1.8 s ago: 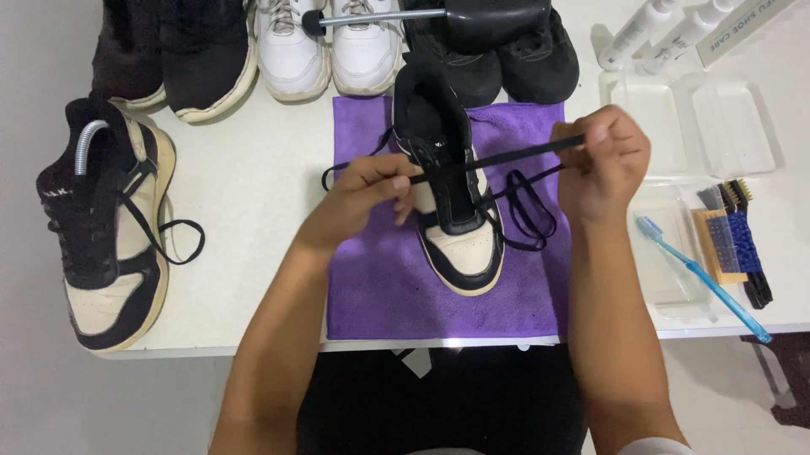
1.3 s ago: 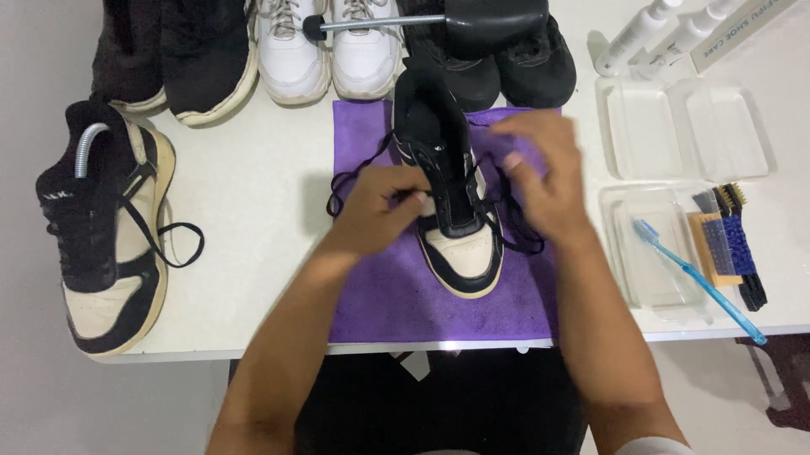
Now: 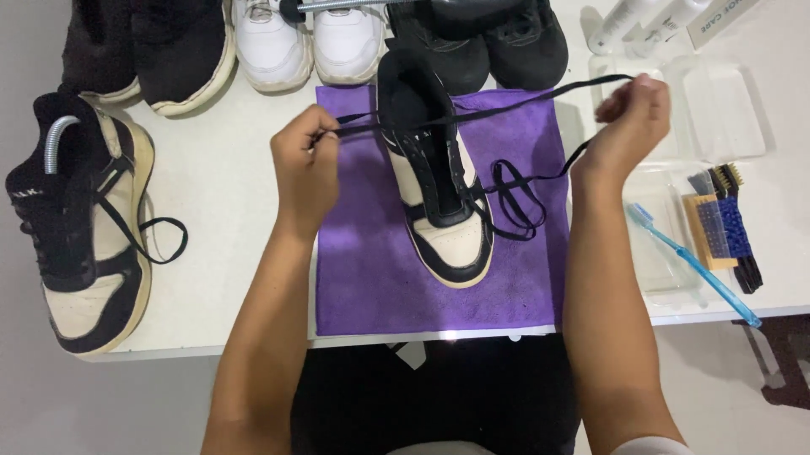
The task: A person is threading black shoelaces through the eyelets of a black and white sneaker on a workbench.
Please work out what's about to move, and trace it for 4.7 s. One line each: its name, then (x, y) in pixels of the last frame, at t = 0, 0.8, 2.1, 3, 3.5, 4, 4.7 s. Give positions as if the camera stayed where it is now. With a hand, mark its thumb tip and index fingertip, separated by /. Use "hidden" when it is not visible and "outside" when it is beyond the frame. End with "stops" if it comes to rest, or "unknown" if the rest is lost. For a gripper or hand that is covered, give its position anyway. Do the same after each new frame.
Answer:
black shoelace: (506, 110) (483, 113) (438, 188) (450, 174) (467, 181) (472, 171) (490, 158)
left hand: (328, 139)/(333, 152) (182, 113)/(177, 96) (432, 188)/(436, 189) (432, 192)/(428, 199) (428, 190)/(417, 200) (417, 187)/(408, 196) (409, 182)/(404, 194)
right hand: (643, 80)/(629, 99) (534, 107)/(534, 122) (438, 188)/(437, 189) (454, 169)/(450, 172) (469, 165)/(471, 177) (484, 159)/(484, 168) (523, 137)/(517, 152)

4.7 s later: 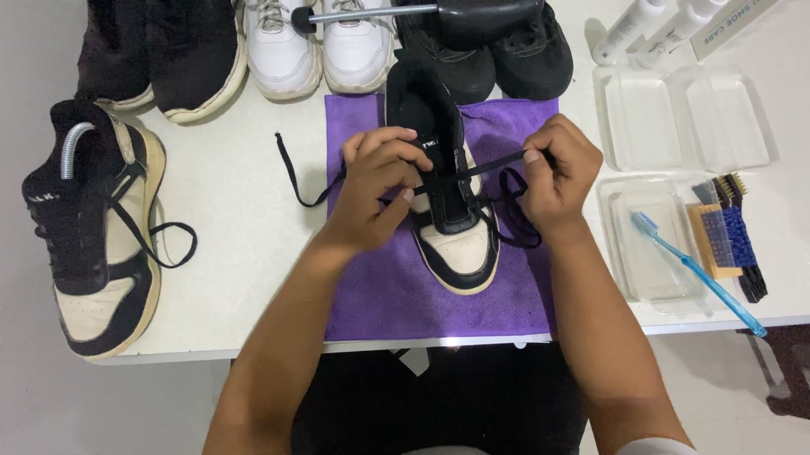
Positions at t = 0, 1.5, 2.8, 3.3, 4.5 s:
black shoelace: (496, 164) (451, 167) (506, 157) (497, 145) (536, 172)
left hand: (416, 187)/(412, 199) (429, 191)/(422, 198) (424, 187)/(413, 194) (433, 193)/(428, 198) (441, 192)/(437, 193)
right hand: (529, 144)/(523, 159) (458, 180)/(447, 160) (536, 127)/(533, 137) (522, 127)/(515, 118) (450, 181)/(454, 190)

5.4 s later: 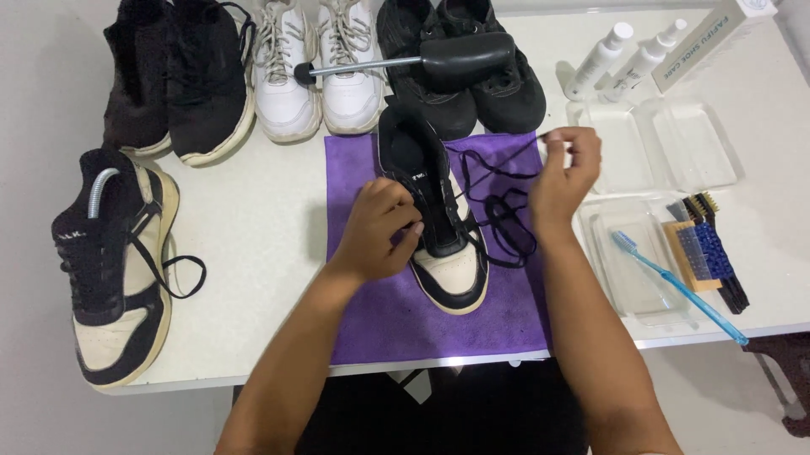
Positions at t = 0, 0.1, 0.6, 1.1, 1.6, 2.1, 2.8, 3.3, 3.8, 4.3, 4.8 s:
black shoelace: (501, 202) (502, 195) (501, 181) (483, 196) (480, 188) (509, 184) stops
right hand: (554, 133)/(548, 144) (533, 136)/(536, 137) (425, 222)/(428, 214) (457, 196)/(458, 198) (477, 167)/(481, 171) (433, 211)/(429, 208) (430, 216)/(427, 206) (429, 209)/(428, 205) (429, 207)/(427, 208) (430, 212)/(428, 209) (432, 221)/(438, 221)

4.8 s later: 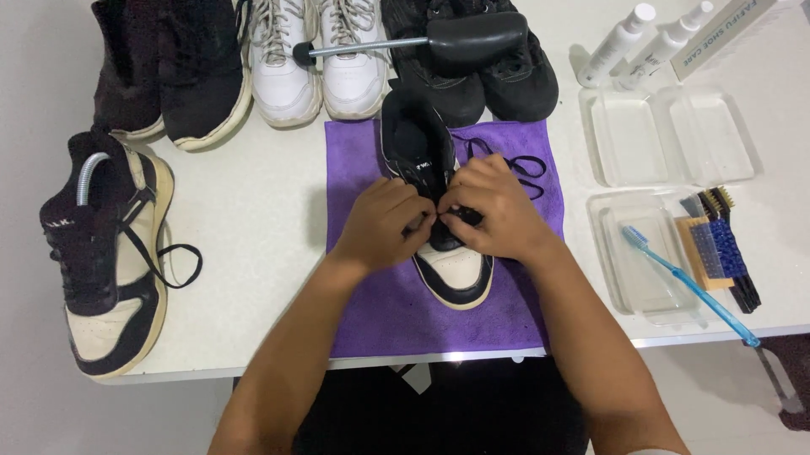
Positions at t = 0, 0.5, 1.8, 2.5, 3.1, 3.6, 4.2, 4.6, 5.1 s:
left hand: (435, 213)/(431, 213) (428, 239)/(431, 216) stops
right hand: (436, 213)/(443, 213) (443, 226)/(448, 225) (441, 237)/(439, 234) (433, 231)/(437, 230) (434, 250)/(449, 242) (432, 238)/(450, 240) (434, 238)/(449, 236) (431, 231)/(437, 231) (435, 241)/(438, 240)

